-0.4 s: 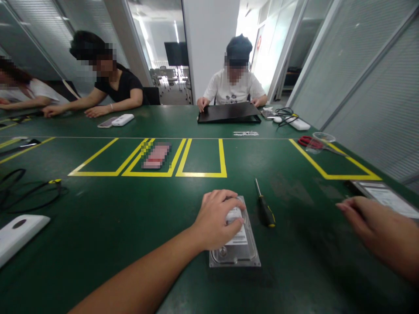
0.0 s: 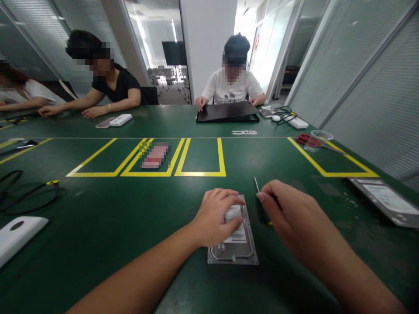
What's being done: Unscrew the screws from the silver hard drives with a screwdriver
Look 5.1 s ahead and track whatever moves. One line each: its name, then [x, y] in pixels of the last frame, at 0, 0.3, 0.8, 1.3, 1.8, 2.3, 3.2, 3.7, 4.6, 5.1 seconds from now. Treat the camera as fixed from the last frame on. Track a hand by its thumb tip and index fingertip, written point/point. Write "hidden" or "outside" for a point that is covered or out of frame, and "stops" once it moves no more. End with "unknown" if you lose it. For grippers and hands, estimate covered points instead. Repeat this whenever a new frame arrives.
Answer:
black and yellow screwdriver: [261, 201] [261, 201] [261, 201] [261, 201] [258, 194] [253, 186] [242, 193] [240, 196] [239, 198] [244, 195]
left hand: [243, 220]/[246, 205] [243, 214]/[240, 204] [240, 215]/[242, 212] [227, 202]/[229, 204] [213, 186]/[210, 188] [207, 184]/[203, 185] [208, 193]/[207, 192] [206, 193]/[207, 194] [208, 196]/[209, 200] [208, 195]/[209, 199]
right hand: [261, 194]/[265, 205] [251, 201]/[251, 209] [244, 207]/[246, 220] [251, 207]/[253, 205] [259, 202]/[258, 196] [253, 193]/[253, 194] [246, 200]/[243, 198] [244, 203]/[241, 199] [244, 204]/[241, 200] [246, 202]/[245, 199]

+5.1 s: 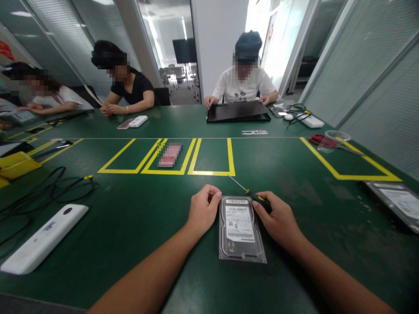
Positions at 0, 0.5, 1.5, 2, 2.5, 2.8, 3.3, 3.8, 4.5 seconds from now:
black and yellow screwdriver: [253, 194] [254, 195] [251, 195] [251, 196] [251, 196] [250, 195] [250, 195] [255, 190] [262, 191]
left hand: [220, 193]/[220, 197] [220, 193]/[221, 195] [220, 194]/[223, 199] [220, 194]/[223, 199] [221, 193]/[224, 195] [222, 194]/[224, 195] [220, 195]/[221, 192] [251, 276]/[269, 244] [247, 268]/[268, 243]
right hand: [255, 201]/[254, 199] [257, 201]/[256, 199] [254, 201]/[253, 199] [254, 202]/[252, 199] [254, 202]/[252, 199] [253, 202]/[252, 199] [254, 202]/[253, 199] [257, 195]/[256, 192] [261, 190]/[264, 187]

